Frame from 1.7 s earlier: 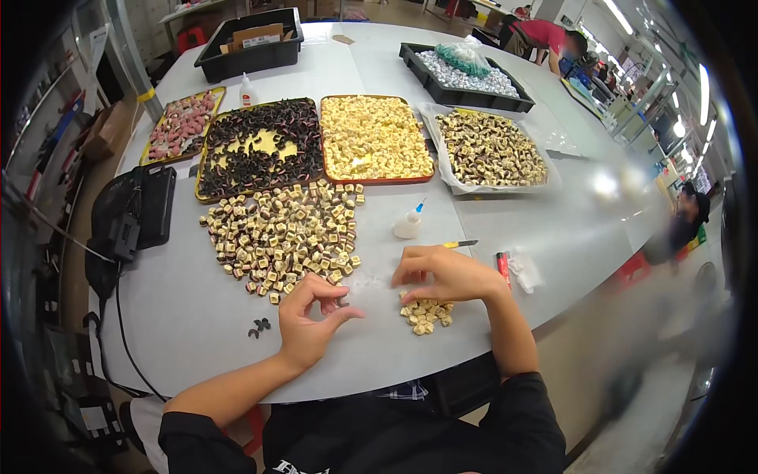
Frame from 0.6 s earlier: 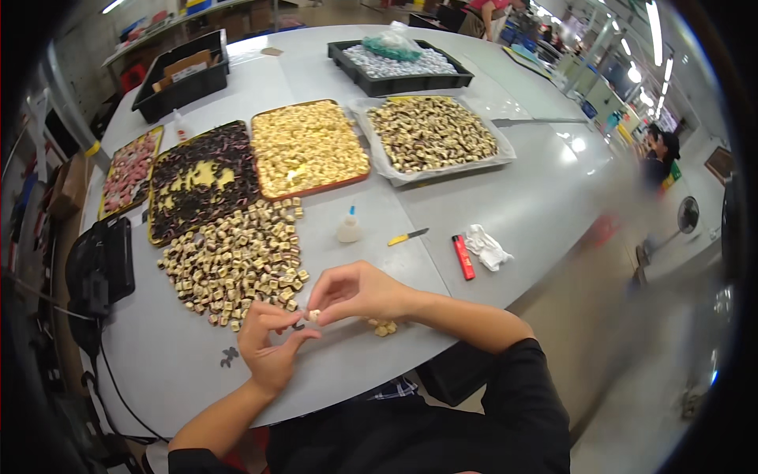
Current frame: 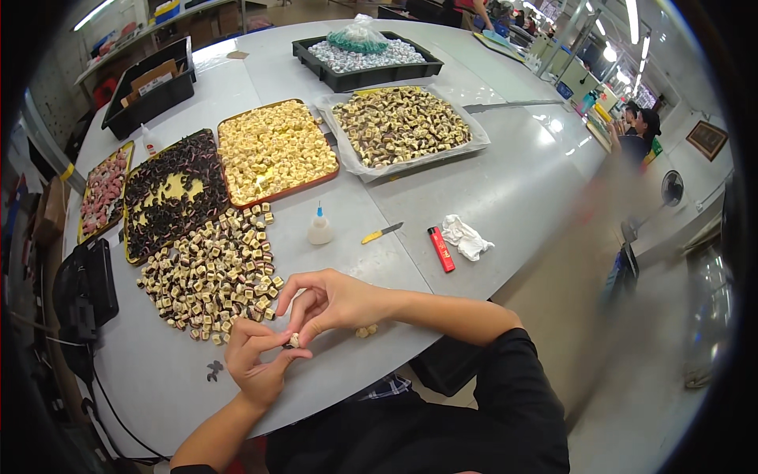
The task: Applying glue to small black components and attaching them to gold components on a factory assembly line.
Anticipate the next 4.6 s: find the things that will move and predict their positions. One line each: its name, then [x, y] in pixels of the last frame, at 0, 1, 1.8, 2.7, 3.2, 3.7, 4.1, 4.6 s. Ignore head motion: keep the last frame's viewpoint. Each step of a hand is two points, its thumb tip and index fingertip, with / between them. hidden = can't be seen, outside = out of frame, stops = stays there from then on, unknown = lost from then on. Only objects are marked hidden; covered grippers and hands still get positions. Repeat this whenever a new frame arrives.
small black curved component: [288, 344] hidden [307, 273] [311, 283] hidden hidden hidden hidden
small pale gold component: [295, 340] [300, 337] [312, 269] [318, 281] [304, 292] hidden hidden hidden
left hand: [311, 351]/[287, 334] [314, 346]/[300, 323] [289, 329]/[281, 308] [286, 322]/[283, 312] [275, 321]/[277, 313] [241, 312]/[254, 304] [166, 325]/[156, 314] [216, 381]/[204, 375]
right hand: [305, 341]/[283, 314] [304, 339]/[281, 311] [318, 270]/[304, 259] [320, 286]/[302, 269] [306, 301]/[294, 299] [301, 294]/[278, 258] [337, 244]/[336, 227] [363, 202]/[371, 179]

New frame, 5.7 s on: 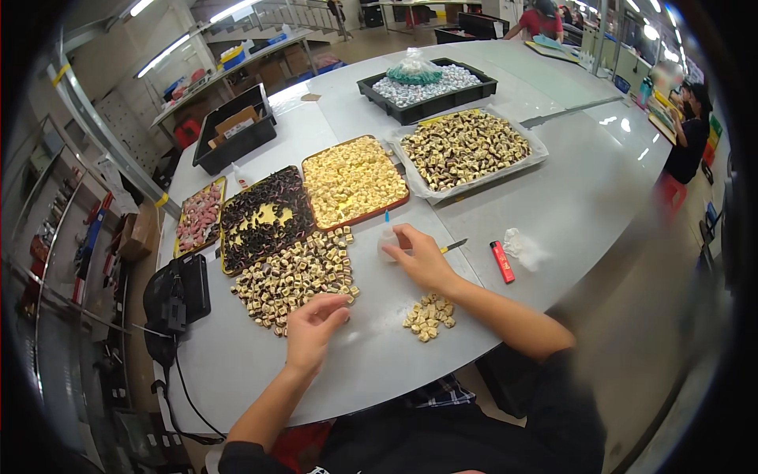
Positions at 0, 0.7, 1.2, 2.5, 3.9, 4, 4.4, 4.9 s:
glue bottle with blue nozzle: [388, 243] [393, 243] [378, 281] [377, 282] [394, 259] [398, 261] stops
left hand: [346, 312]/[344, 299] [379, 333]/[382, 315] [379, 350]/[379, 329] stops
right hand: [386, 253]/[391, 236] [407, 229]/[399, 226] [395, 265]/[395, 261] [393, 275]/[395, 267] [404, 268]/[397, 247] [411, 267]/[402, 245] [449, 292]/[439, 275] [434, 305]/[430, 296]

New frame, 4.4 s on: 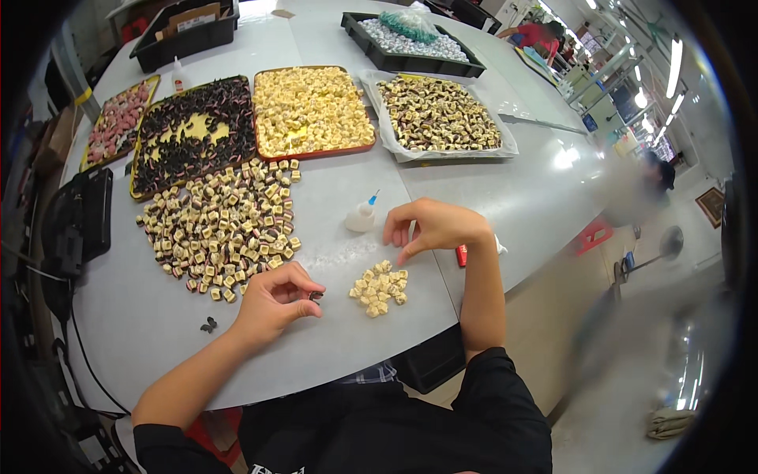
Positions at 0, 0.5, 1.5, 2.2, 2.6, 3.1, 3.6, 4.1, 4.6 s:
small black curved component: [316, 295] [314, 301] [303, 287] [305, 289] [304, 292] [310, 288] hidden hidden hidden
small pale gold component: hidden [376, 266] [327, 260] [315, 283] [315, 288] [317, 285] [327, 293] [322, 298] [220, 204]
left hand: [322, 313]/[319, 293] [325, 319]/[317, 299] [317, 298]/[294, 276] [324, 305]/[306, 282] [324, 308]/[306, 282] [327, 302]/[311, 273] [322, 301]/[318, 283] [319, 300]/[318, 284] [232, 215]/[220, 191]
right hand: [402, 263]/[393, 240] [384, 274]/[379, 262] [334, 272]/[321, 248] [321, 287]/[316, 271] [320, 294]/[317, 277] [322, 289]/[318, 265] [325, 296]/[341, 257] [321, 301]/[336, 260] [381, 206]/[424, 173]

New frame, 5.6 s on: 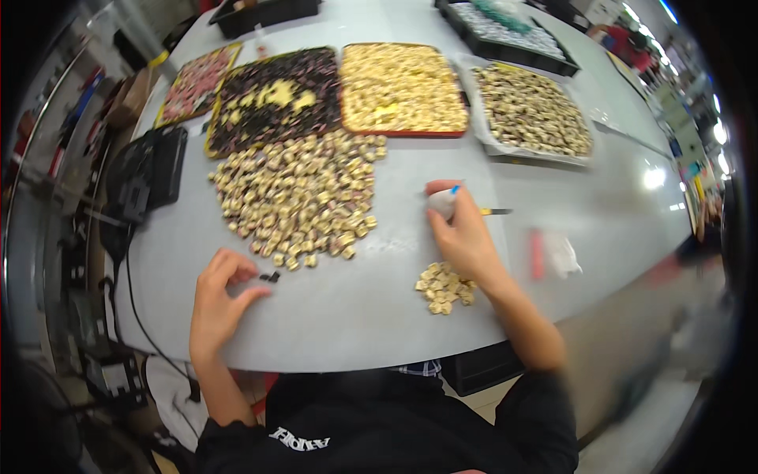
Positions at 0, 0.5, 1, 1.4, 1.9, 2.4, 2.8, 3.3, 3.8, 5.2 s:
glue bottle with blue nozzle: [443, 203] [437, 194] [434, 190] [438, 182] [440, 181] [461, 175] [474, 169] [459, 177] [450, 183] [448, 187]
small black curved component: [265, 277] hidden hidden hidden hidden [397, 270] [397, 272] [394, 271] [395, 269] hidden
left hand: [266, 289]/[252, 282] [260, 275]/[256, 268] [249, 262]/[248, 253] [259, 233]/[261, 223] [392, 267]/[405, 250] [397, 284]/[411, 262] [394, 287]/[407, 266] [398, 284]/[400, 267] [399, 283]/[401, 265] unknown
right hand: [434, 211]/[435, 191] [428, 201]/[432, 186] [424, 198]/[427, 181] [426, 190]/[427, 161] [441, 182]/[436, 153] [490, 168]/[470, 162] [504, 149]/[469, 152] [501, 156]/[456, 161] [486, 158]/[444, 160] [484, 160]/[443, 161]

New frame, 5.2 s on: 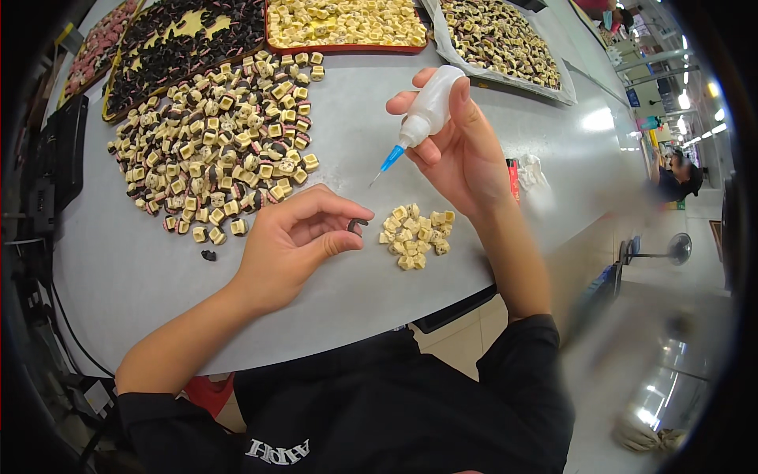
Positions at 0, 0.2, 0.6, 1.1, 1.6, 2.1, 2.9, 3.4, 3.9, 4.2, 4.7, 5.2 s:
glue bottle with blue nozzle: [430, 108] [431, 107] [436, 107] [428, 144] [420, 154] [420, 154] [433, 145] [441, 136] [445, 133] stops
small black curved component: hidden [357, 226] [359, 230] [367, 240] [367, 243] [367, 242] [357, 243] stops
right hand: [470, 77]/[411, 76] [475, 76]/[411, 74] [481, 76]/[414, 77] [484, 121]/[415, 112] [458, 143]/[413, 132] [456, 144]/[413, 136] [468, 133]/[415, 123] [478, 120]/[421, 114] [483, 113]/[423, 108] [487, 108]/[423, 107] [488, 108]/[426, 105] [489, 114]/[431, 108]

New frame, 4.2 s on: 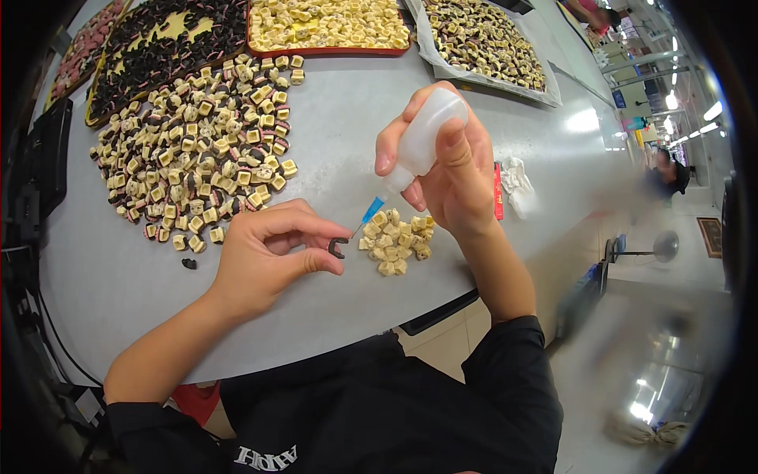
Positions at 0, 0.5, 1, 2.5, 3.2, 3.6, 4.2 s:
glue bottle with blue nozzle: [425, 136] [427, 137] [427, 137] [424, 122] [369, 132] [344, 140] [341, 142]
right hand: [468, 113]/[403, 111] [469, 112]/[406, 109] [471, 119]/[411, 112] [470, 99]/[408, 98] [367, 155]/[388, 100] [348, 154]/[365, 109] [501, 63]/[499, 54]

